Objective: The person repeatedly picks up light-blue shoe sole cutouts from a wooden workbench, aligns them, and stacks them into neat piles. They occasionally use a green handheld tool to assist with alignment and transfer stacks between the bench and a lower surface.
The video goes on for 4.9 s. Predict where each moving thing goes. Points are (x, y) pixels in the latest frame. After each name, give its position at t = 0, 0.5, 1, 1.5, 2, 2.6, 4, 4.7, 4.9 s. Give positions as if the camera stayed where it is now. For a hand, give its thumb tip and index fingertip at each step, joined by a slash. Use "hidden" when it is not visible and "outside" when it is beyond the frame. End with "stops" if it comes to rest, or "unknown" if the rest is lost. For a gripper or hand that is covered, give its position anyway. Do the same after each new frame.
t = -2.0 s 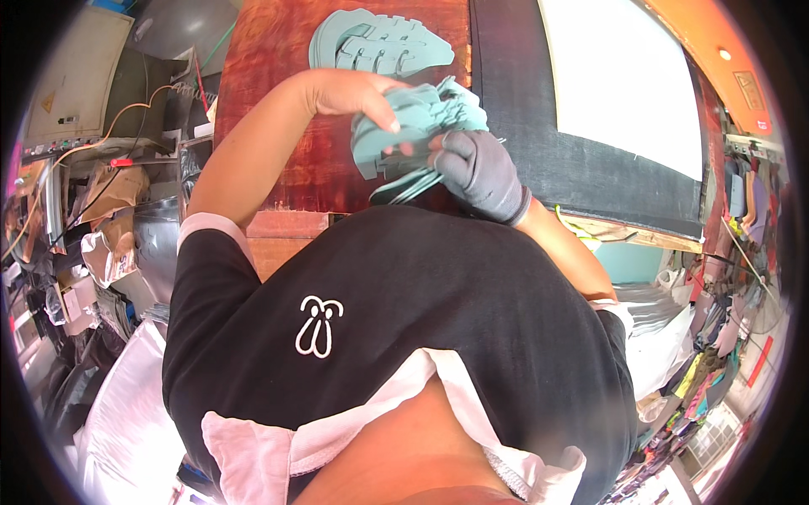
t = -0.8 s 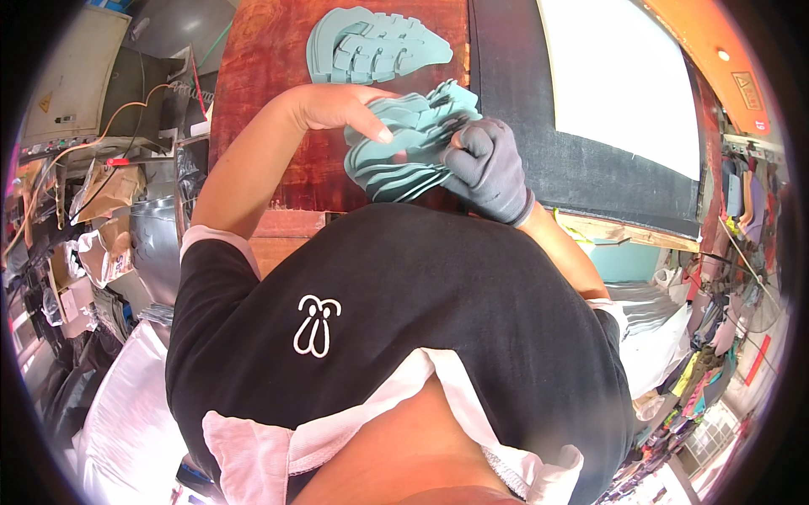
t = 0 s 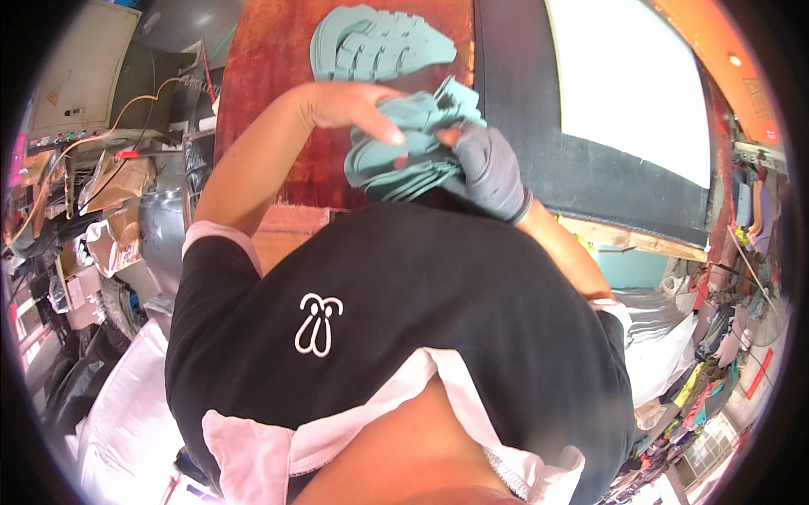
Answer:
bundle of light-blue shoe cutouts: (411, 141) (404, 139) (411, 136) (397, 105) (411, 134) (410, 150) (413, 138) (401, 105) (405, 104)
left hand: (396, 145)/(430, 132) (402, 131)/(413, 110) (394, 138)/(415, 108) (369, 80)/(391, 51) (380, 145)/(417, 118) (381, 177)/(423, 134) (411, 141)/(416, 112) (364, 50)/(381, 57) (383, 95)/(402, 89)
right hand: (441, 172)/(439, 138) (432, 164)/(427, 148) (434, 168)/(426, 148) (443, 182)/(437, 171) (433, 185)/(428, 180) (438, 173)/(433, 153) (436, 179)/(428, 170) (436, 195)/(435, 191) (435, 184)/(430, 180)

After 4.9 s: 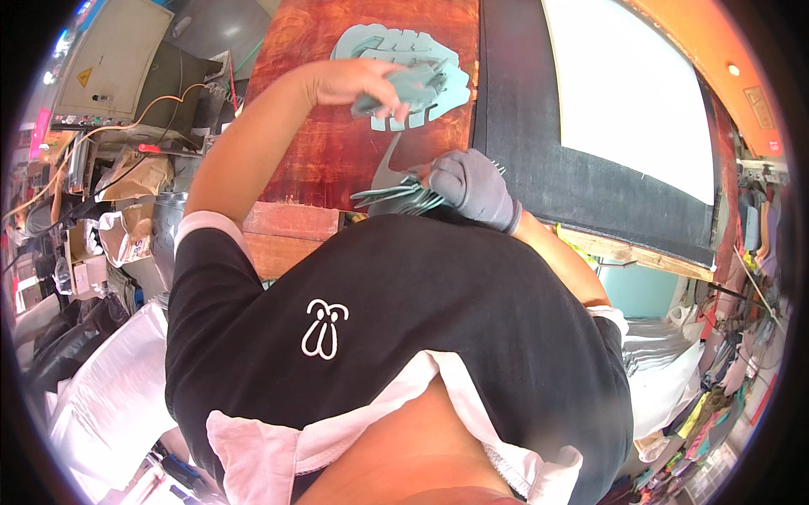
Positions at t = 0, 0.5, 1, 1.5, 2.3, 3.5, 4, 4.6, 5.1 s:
bundle of light-blue shoe cutouts: (411, 114) (413, 158) (400, 159) (408, 159) (411, 131) (409, 174) (407, 123) (405, 170) (397, 150)
left hand: (391, 103)/(410, 101) (406, 152)/(414, 138) (386, 109)/(406, 140) (406, 126)/(411, 150) (416, 92)/(412, 92) (408, 161)/(418, 135) (389, 146)/(395, 101) (385, 165)/(421, 164) (388, 158)/(411, 128)
right hand: (437, 190)/(432, 184) (436, 187)/(431, 169) (435, 179)/(435, 168) (435, 185)/(429, 175) (429, 197)/(419, 189) (428, 173)/(433, 149) (429, 149)/(442, 113) (427, 179)/(424, 132) (426, 153)/(428, 108)

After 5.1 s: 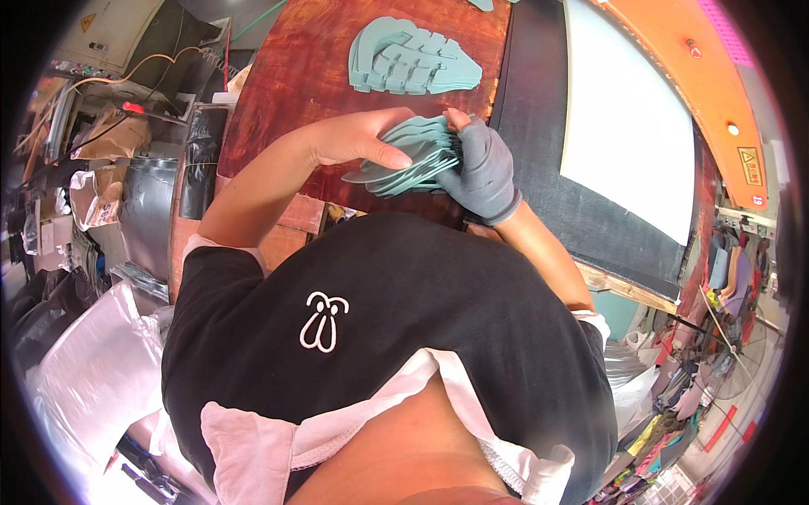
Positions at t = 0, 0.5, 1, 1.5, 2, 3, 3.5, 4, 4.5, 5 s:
bundle of light-blue shoe cutouts: (411, 154) (414, 161) (414, 155) (423, 145) (419, 153) (419, 93) (408, 58) (401, 75) (395, 111) (397, 100)
stack of light-blue shoe cutouts: (411, 59) (411, 59) (411, 59) (411, 59) (411, 59) (409, 78) (408, 86) (401, 94) hidden hidden
left hand: (407, 163)/(425, 133) (409, 167)/(423, 136) (405, 158)/(434, 129) (404, 133)/(423, 112) (408, 204)/(427, 140) (386, 45)/(416, 45) (379, 40)/(368, 44) (388, 52)/(390, 46) (364, 142)/(355, 59) (377, 119)/(384, 46)
right hand: (436, 162)/(450, 119) (438, 168)/(447, 150) (438, 175)/(446, 167) (438, 185)/(444, 178) (442, 166)/(445, 144) (424, 67)/(415, 50) (427, 55)/(440, 51) (431, 80)/(457, 70) (442, 140)/(439, 86) (421, 129)/(435, 70)

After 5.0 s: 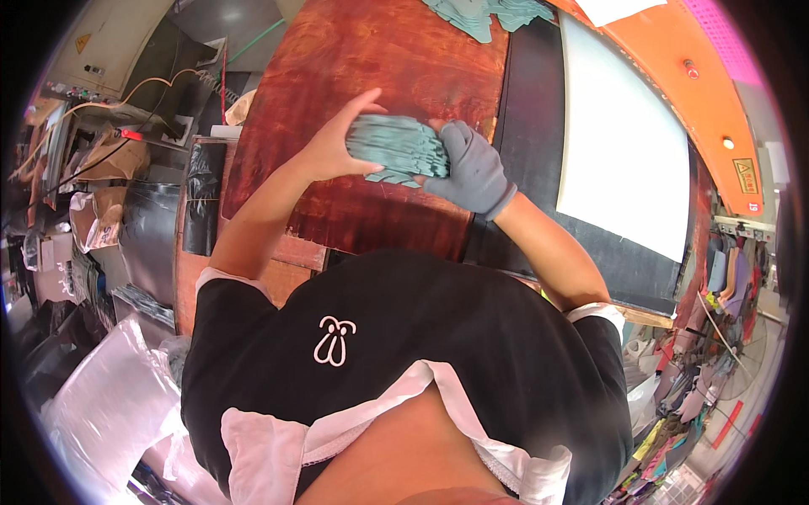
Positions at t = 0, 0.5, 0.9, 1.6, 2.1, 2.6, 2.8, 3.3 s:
bundle of light-blue shoe cutouts: (397, 148) (386, 128) (391, 124) (401, 141) (394, 145) (390, 151) stops
left hand: (377, 167)/(382, 90) (381, 161)/(362, 81) (391, 167)/(371, 81) (382, 117)/(383, 103) (384, 110)/(374, 101) (402, 88)/(392, 85) (406, 79)/(396, 76) (405, 79)/(397, 76)
right hand: (420, 176)/(433, 116) (404, 179)/(422, 106) (400, 168)/(430, 96) (413, 174)/(441, 117) (420, 186)/(430, 133) (419, 186)/(419, 145) (417, 188)/(416, 152) (421, 194)/(418, 157)

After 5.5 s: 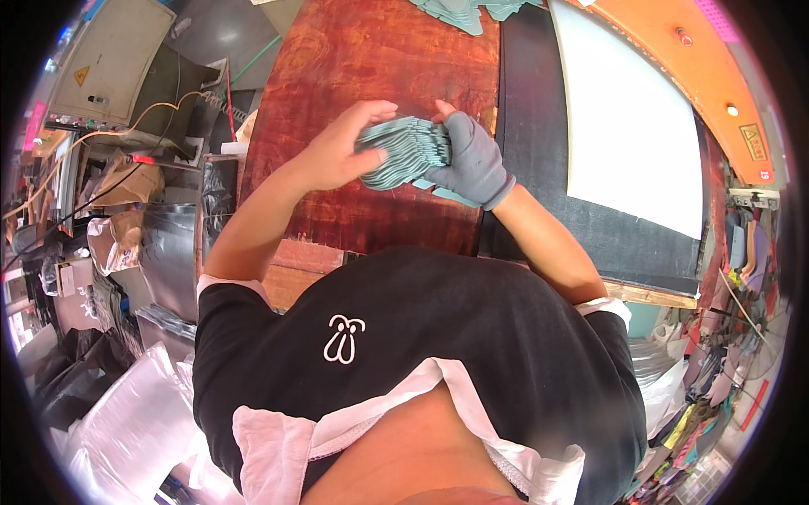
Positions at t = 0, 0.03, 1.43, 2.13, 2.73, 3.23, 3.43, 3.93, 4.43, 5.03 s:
bundle of light-blue shoe cutouts: (404, 151) (404, 152) (403, 86) (392, 136) (398, 134) (417, 135) (438, 144) (482, 261) (546, 377) (546, 346)
green air blow gun: hidden hidden hidden (562, 289) (544, 301) (578, 329) (496, 316) (501, 388) (531, 445) (531, 434)
left hand: (380, 155)/(388, 105) (383, 165)/(390, 109) (434, 110)/(430, 64) (325, 99)/(377, 74) (337, 79)/(405, 64) (362, 77)/(419, 70) (383, 84)/(445, 79) (481, 248)/(517, 200) (560, 381)/(583, 347) (568, 310)/(595, 321)
right hand: (427, 169)/(432, 120) (427, 169)/(431, 120) (411, 123)/(441, 83) (512, 180)/(537, 133) (557, 304)/(546, 295) (593, 319)/(581, 292) (480, 320)/(470, 281) (498, 367)/(507, 360) (498, 426)/(518, 419) (503, 421)/(518, 411)

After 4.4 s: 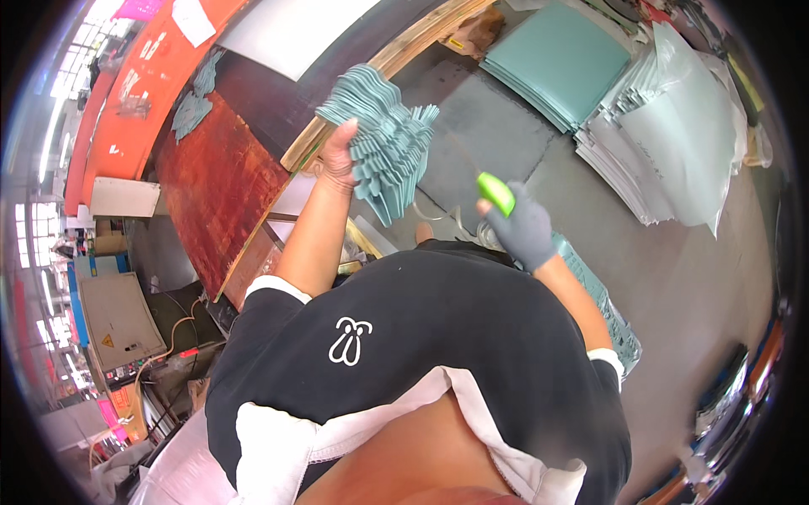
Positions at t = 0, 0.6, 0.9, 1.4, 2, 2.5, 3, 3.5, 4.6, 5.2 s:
bundle of light-blue shoe cutouts: (382, 139) (356, 131) (324, 133) (305, 137) (325, 182) (331, 185) (332, 204) (291, 229) (273, 215) (277, 205)
green air blow gun: (496, 193) (488, 187) (473, 203) (462, 222) (482, 224) (489, 228) (486, 206) (402, 215) (503, 4) outside
left hand: (350, 122)/(378, 91) (286, 108)/(332, 79) (256, 119)/(300, 79) (259, 112)/(265, 141) (256, 185)/(302, 189) (345, 239)/(357, 200) (349, 224)/(352, 188) (277, 216)/(294, 205) (257, 211)/(277, 204) (262, 197)/(277, 191)
right hand: (467, 227)/(494, 203) (466, 219)/(488, 198) (460, 217)/(474, 198) (456, 225)/(458, 206) (470, 237)/(465, 212) (478, 245)/(481, 230) (476, 220)/(487, 210) (421, 207)/(430, 192) (505, 3)/(516, 16) outside

